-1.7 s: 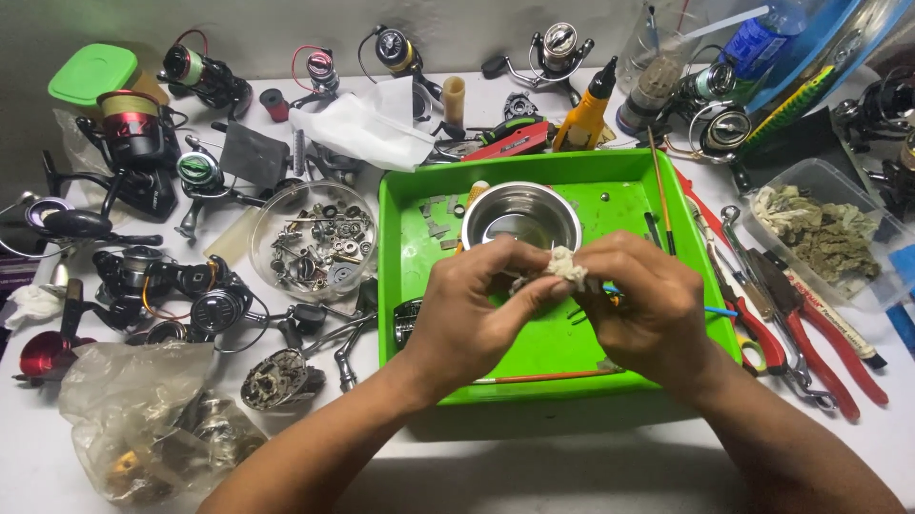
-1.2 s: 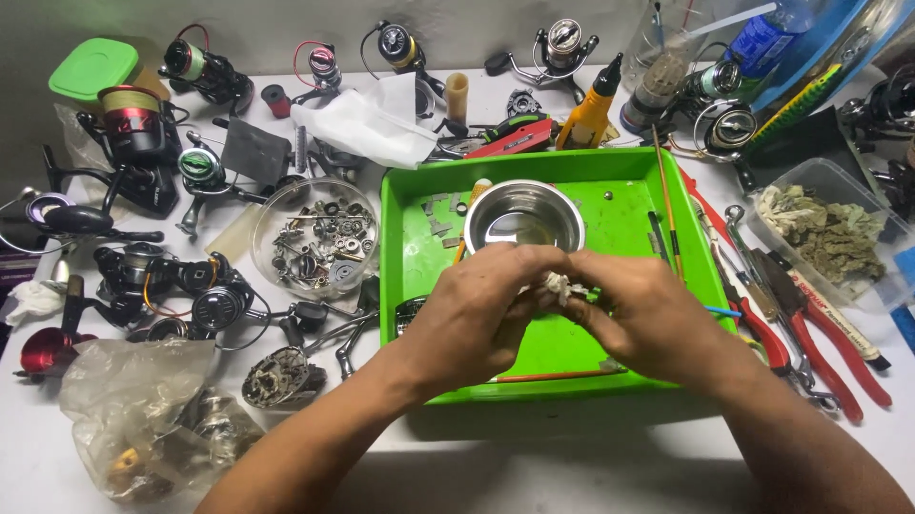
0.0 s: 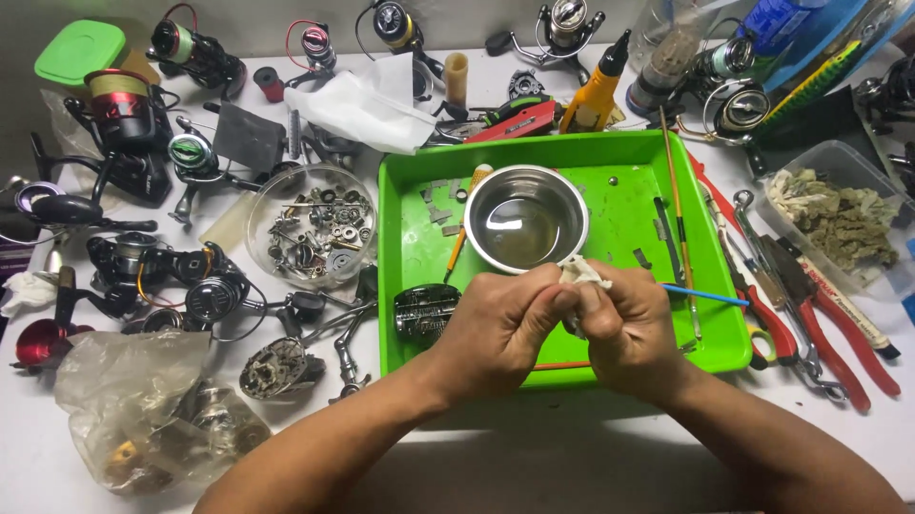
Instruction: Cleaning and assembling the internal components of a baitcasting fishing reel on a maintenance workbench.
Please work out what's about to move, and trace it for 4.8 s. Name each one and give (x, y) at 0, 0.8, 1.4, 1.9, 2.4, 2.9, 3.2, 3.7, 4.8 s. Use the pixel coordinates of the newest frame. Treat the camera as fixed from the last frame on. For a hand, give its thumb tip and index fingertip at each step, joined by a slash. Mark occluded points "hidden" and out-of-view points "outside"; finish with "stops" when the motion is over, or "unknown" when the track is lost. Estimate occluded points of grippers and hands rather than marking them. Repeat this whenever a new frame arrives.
crumpled white tissue: (580, 274) (553, 244) (573, 278) (569, 274) (567, 287) (566, 279) (561, 279) (568, 281) (580, 291)
left hand: (578, 282)/(560, 326) (540, 246)/(536, 270) (547, 262)/(559, 303) (541, 253)/(539, 297) (571, 304)/(563, 313) (566, 291)/(573, 309) (572, 303)/(568, 329) (569, 304)/(570, 326) (576, 307)/(537, 323)
right hand: (586, 281)/(573, 328) (576, 266)/(568, 285) (587, 279)/(570, 290) (608, 273)/(609, 240) (586, 284)/(584, 286) (587, 303)/(583, 283) (579, 314)/(573, 289) (588, 306)/(577, 289) (607, 302)/(610, 297)

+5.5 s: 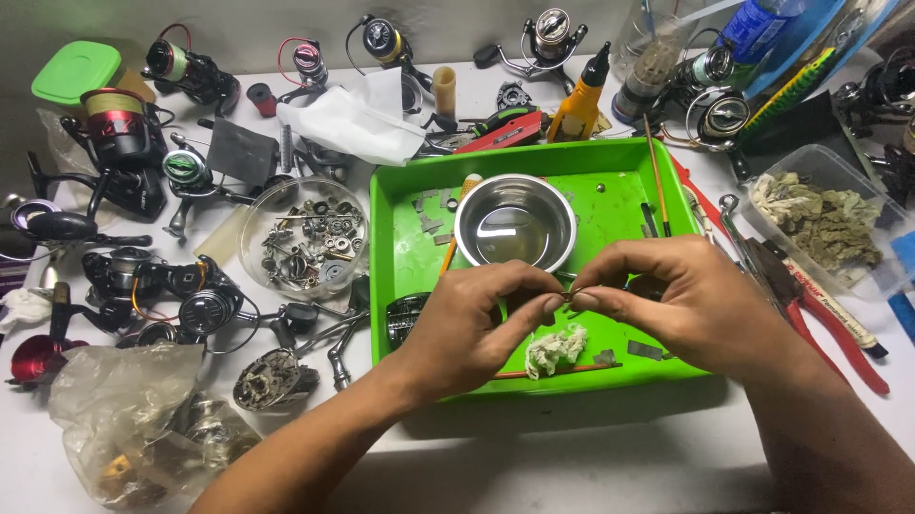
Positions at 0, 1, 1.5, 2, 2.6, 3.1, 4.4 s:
small metal bearing: (569, 296) (538, 317) (529, 327) (519, 339) (520, 345) (514, 334) (525, 357)
left hand: (557, 302)/(560, 300) (525, 320)/(523, 321) (498, 338)/(496, 344) (505, 342)/(498, 358) (516, 349)/(509, 355) (506, 338)/(502, 349) (522, 372)/(529, 350)
right hand: (579, 305)/(576, 298) (550, 329)/(548, 317) (536, 328)/(536, 334) (528, 349)/(532, 352) (527, 349)/(536, 356) (519, 346)/(519, 342) (528, 362)/(520, 338)

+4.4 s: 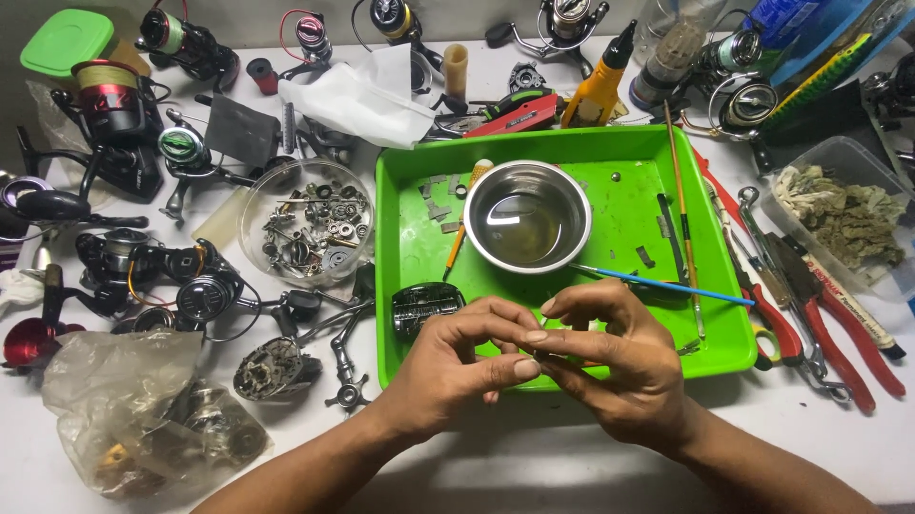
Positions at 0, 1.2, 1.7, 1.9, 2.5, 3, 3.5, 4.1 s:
right hand: (541, 359)/(535, 334) (539, 352)/(545, 339) (546, 352)/(552, 347) (553, 347)/(549, 341) (551, 350)/(540, 335) stops

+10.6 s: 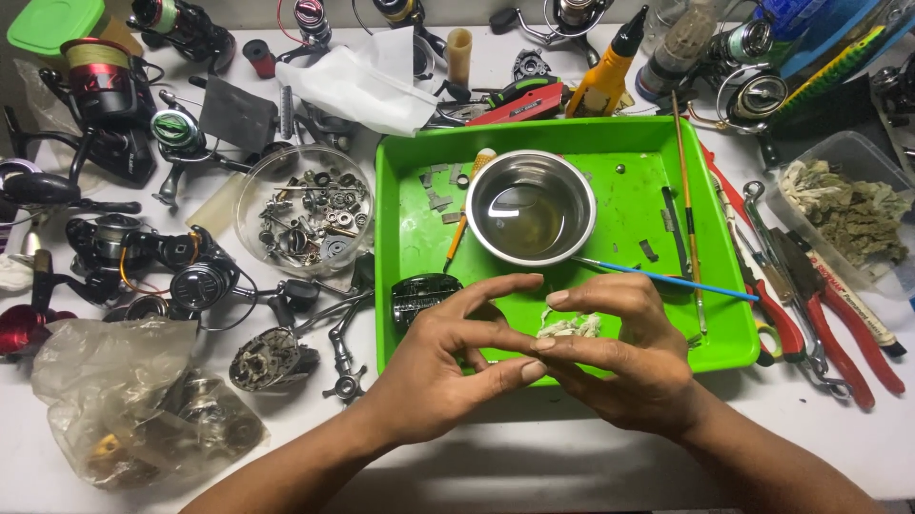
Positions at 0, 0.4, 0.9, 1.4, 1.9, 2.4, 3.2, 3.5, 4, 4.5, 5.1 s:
left hand: (538, 368)/(554, 349) (536, 363)/(546, 350) (537, 360)/(545, 350) (532, 351)/(547, 349) (532, 355)/(538, 352) (535, 356)/(547, 353) (534, 358)/(549, 346) (538, 359)/(547, 349) (536, 356)/(545, 346) stops
right hand: (541, 356)/(543, 345) (541, 354)/(543, 343) (543, 350)/(545, 336) (547, 354)/(550, 336) (549, 352)/(548, 338) (540, 353)/(545, 342) (554, 352)/(555, 332) (549, 351)/(549, 337) (542, 356)/(544, 336) (555, 349)/(560, 327) (545, 353)/(550, 331)

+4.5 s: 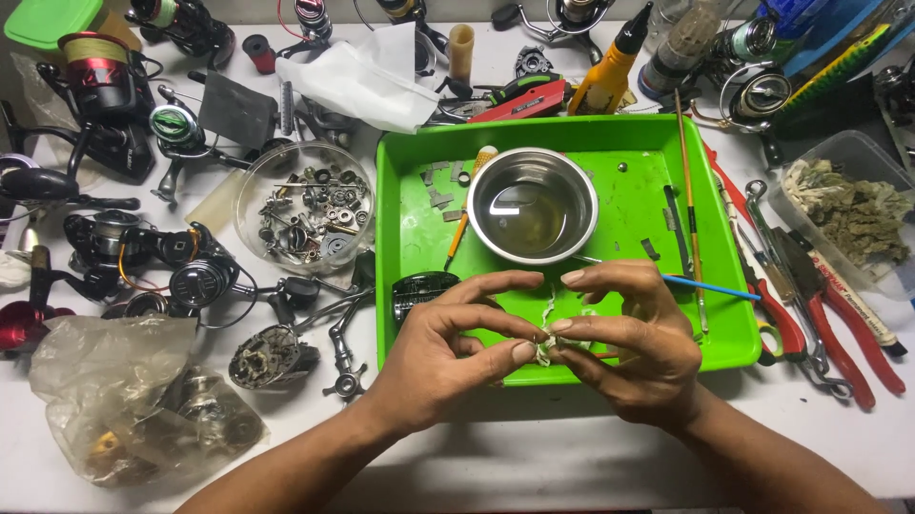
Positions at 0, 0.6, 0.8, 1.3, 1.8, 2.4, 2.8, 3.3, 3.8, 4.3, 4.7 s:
right hand: (557, 348)/(562, 326) (547, 351)/(552, 330) (549, 351)/(553, 330) (551, 349)/(554, 325) (541, 345)/(555, 327) (536, 344)/(547, 328) (539, 346)/(541, 329) (539, 334)/(547, 318) (538, 335)/(543, 325) (539, 342)/(550, 333) (539, 341)/(548, 331)

